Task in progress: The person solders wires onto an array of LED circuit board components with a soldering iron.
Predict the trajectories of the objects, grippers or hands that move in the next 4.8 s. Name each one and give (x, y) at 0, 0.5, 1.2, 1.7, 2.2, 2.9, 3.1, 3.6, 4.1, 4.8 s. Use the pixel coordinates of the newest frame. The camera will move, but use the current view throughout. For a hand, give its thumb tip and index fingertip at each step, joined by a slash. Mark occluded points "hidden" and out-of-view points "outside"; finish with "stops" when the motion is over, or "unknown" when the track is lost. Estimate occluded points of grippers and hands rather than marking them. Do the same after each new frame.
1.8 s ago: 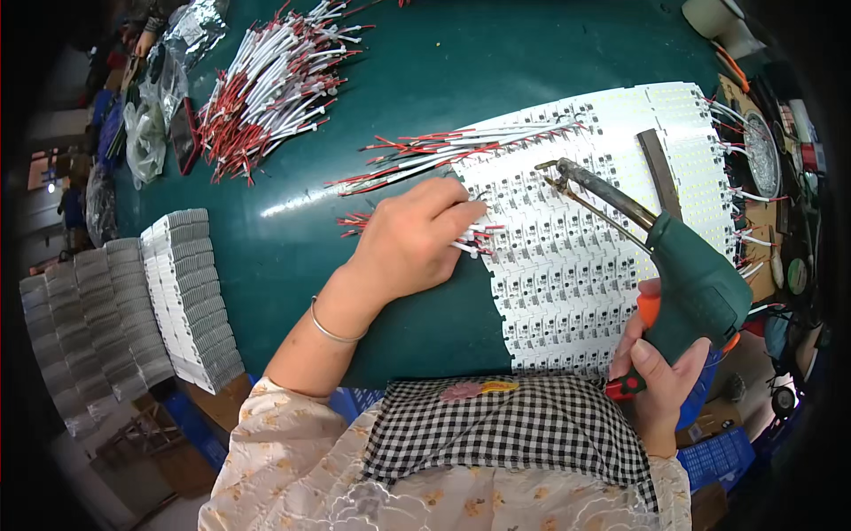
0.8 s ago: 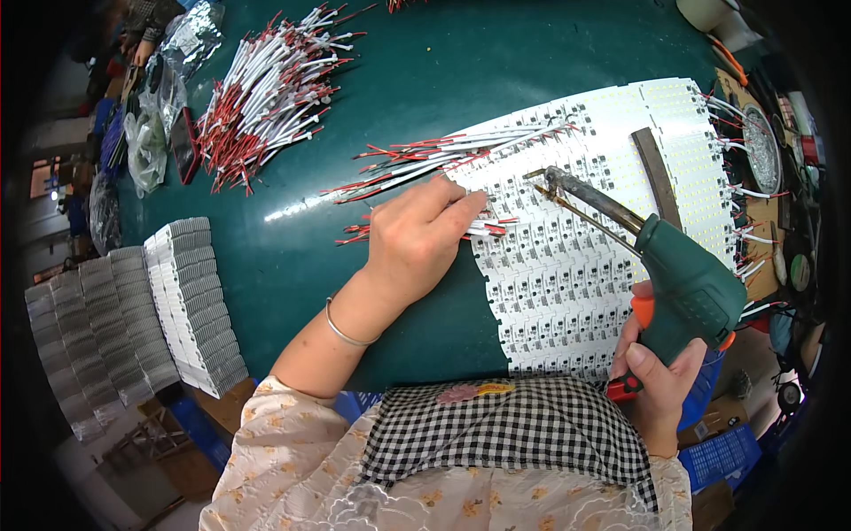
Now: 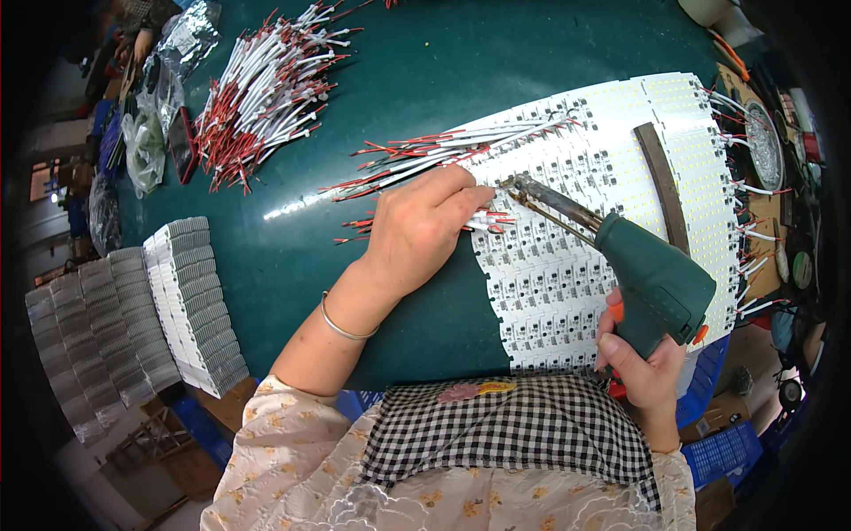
green soldering gun: (634, 262) (636, 259) (644, 279) (624, 282) (675, 272) (697, 278) (685, 276) (667, 267) (650, 260) (681, 254)
left hand: (451, 203)/(482, 194) (449, 203)/(482, 192) (452, 207)/(489, 199) (455, 207)/(486, 201) (452, 211)/(485, 203) (460, 204)/(493, 190) (463, 203)/(495, 190) (472, 203)/(490, 190) stops
right hand: (602, 338)/(616, 290) (597, 338)/(607, 291) (609, 357)/(622, 302) (592, 357)/(603, 322) (623, 354)/(643, 295) (659, 355)/(677, 292) (642, 358)/(664, 292) (630, 352)/(644, 290) (617, 340)/(631, 283) (640, 333)/(654, 274)

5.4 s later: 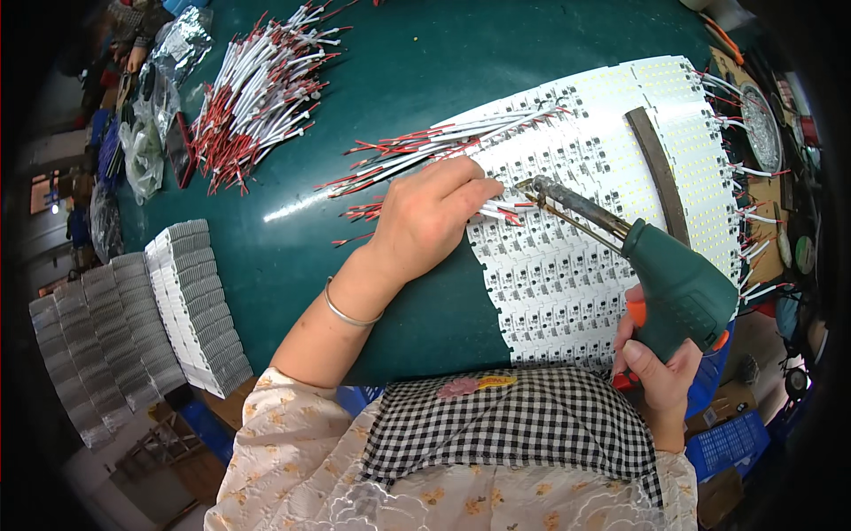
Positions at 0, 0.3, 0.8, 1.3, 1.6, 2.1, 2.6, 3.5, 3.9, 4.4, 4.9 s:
green soldering gun: (657, 268) (647, 266) (631, 270) (725, 252) (742, 249) (703, 255) (687, 255) (665, 249) (642, 247) (681, 247) (668, 272)
small bunch of red and white wires: (433, 212) (433, 212) (430, 213) (430, 213) (414, 200) (432, 206) stops
left hand: (465, 191)/(493, 184) (465, 195)/(494, 188) (470, 197)/(494, 189) (469, 197)/(493, 189) (456, 186)/(476, 173) (457, 192)/(499, 162) (462, 194)/(502, 169) (464, 191)/(503, 175) stops
right hand: (622, 351)/(633, 292) (615, 342)/(629, 289) (602, 345)/(605, 325) (672, 334)/(691, 266) (692, 335)/(713, 262) (667, 333)/(688, 267) (644, 339)/(664, 272) (633, 327)/(649, 266) (616, 324)/(623, 280) (642, 326)/(655, 265) (632, 349)/(644, 290)

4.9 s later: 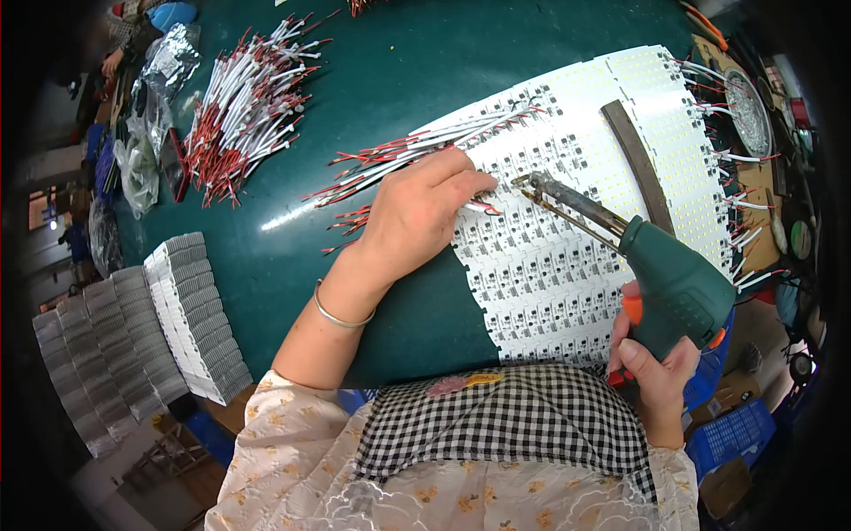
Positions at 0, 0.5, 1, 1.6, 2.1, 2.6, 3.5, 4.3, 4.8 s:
green soldering gun: (654, 265) (646, 265) (619, 271) (725, 257) (698, 246) (683, 242) (663, 238) (644, 238) (640, 237)
left hand: (446, 191)/(486, 179) (450, 189)/(486, 180) (447, 193)/(484, 182) (456, 198)/(488, 187) (465, 189)/(479, 171) (475, 190)/(491, 175) (467, 190)/(496, 174) (457, 184)/(491, 171) (460, 183)/(490, 171)
right hand: (620, 345)/(631, 284) (611, 342)/(623, 288) (591, 342)/(596, 317) (671, 347)/(705, 272) (658, 334)/(679, 260) (643, 329)/(661, 262) (631, 323)/(646, 260) (617, 319)/(625, 264) (614, 316)/(621, 272)

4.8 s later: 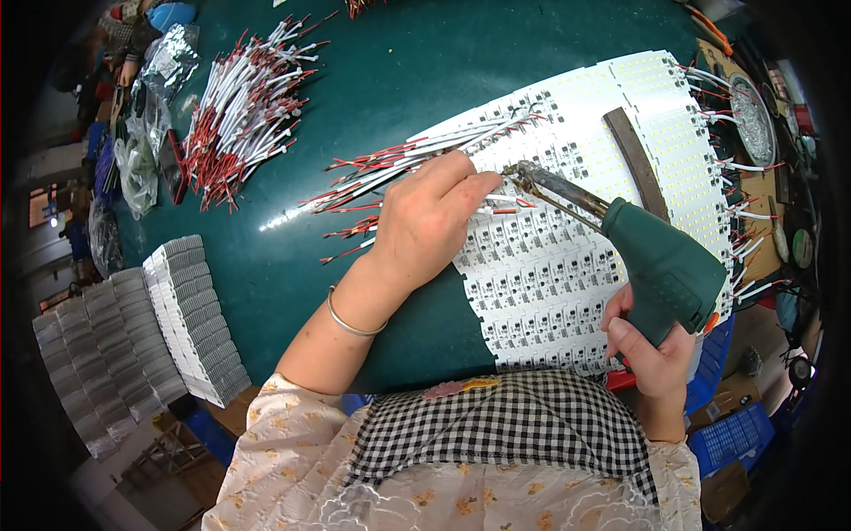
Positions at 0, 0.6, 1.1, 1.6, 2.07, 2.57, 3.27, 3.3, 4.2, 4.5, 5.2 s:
green soldering gun: (641, 248) (685, 255) (657, 274) (639, 276) (747, 262) (810, 222) (699, 266) (696, 265) (655, 255) (649, 253) (647, 256)
left hand: (459, 190)/(489, 179) (461, 197)/(494, 178) (459, 193)/(495, 185) (471, 200)/(499, 188) (470, 202)/(498, 190) (442, 186)/(482, 157) (465, 188)/(505, 171) (465, 187)/(505, 171) (475, 198)/(509, 174) (476, 196)/(511, 174) (482, 196)/(511, 173)
right hand: (612, 327)/(620, 283) (643, 338)/(661, 273) (621, 351)/(634, 299) (606, 348)/(623, 297) (698, 335)/(713, 270) (781, 233)/(791, 212) (657, 344)/(684, 273) (654, 345)/(680, 274) (621, 330)/(634, 281) (619, 329)/(630, 287) (612, 333)/(626, 289)

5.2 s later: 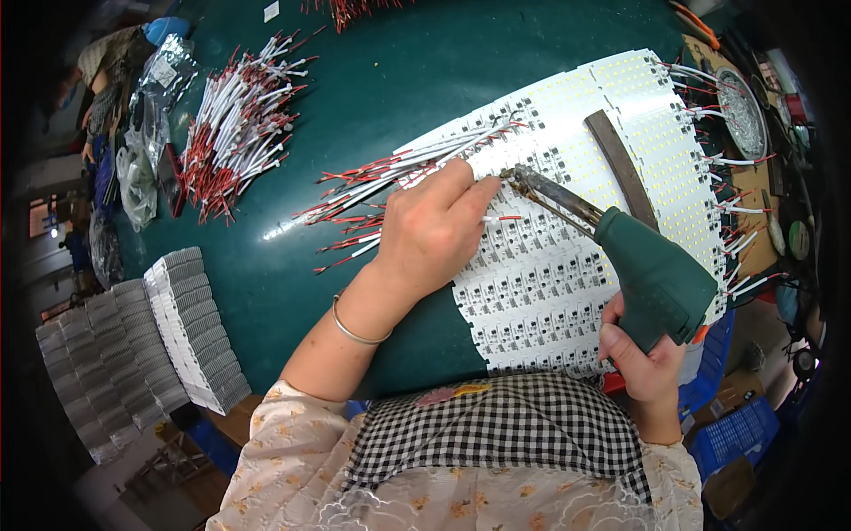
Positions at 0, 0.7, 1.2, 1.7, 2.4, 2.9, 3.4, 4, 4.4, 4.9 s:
green soldering gun: (634, 256) (665, 280) (651, 281) (625, 289) (726, 268) (696, 264) (682, 263) (666, 260) (661, 257) (658, 256)
left hand: (468, 204)/(495, 180) (456, 202)/(493, 190) (461, 198)/(496, 189) (468, 205)/(494, 192) (483, 204)/(493, 194) (474, 187)/(500, 150) (480, 187)/(504, 170) (465, 195)/(502, 178) stops
right hand: (602, 334)/(614, 291) (627, 356)/(648, 296) (612, 358)/(631, 304) (594, 356)/(606, 320) (681, 345)/(702, 279) (652, 348)/(673, 280) (640, 345)/(661, 277) (627, 342)/(646, 277) (625, 336)/(639, 277) (622, 332)/(636, 276)

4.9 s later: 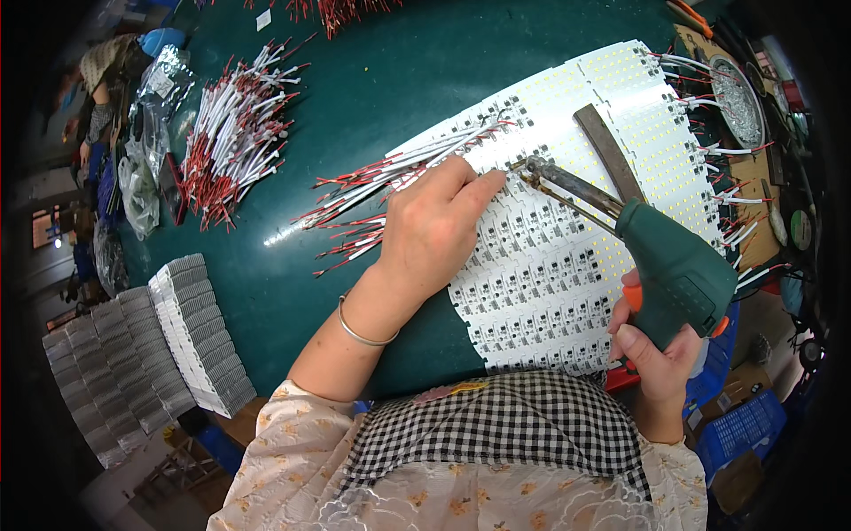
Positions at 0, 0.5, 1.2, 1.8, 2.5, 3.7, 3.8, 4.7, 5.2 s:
green soldering gun: (654, 251) (645, 248) (683, 267) (643, 277) (722, 268) (703, 270) (702, 268) (679, 258) (676, 256)
left hand: (462, 196)/(494, 177) (468, 195)/(498, 177) (466, 194)/(500, 179) (471, 201)/(499, 190) (468, 205)/(501, 189) (471, 182)/(490, 169) (485, 181)/(496, 164) stops
right hand: (619, 329)/(633, 271) (612, 326)/(624, 278) (647, 343)/(665, 281) (612, 349)/(628, 295) (664, 346)/(695, 279) (661, 347)/(689, 280) (662, 344)/(688, 280) (636, 343)/(657, 275) (639, 333)/(661, 268)

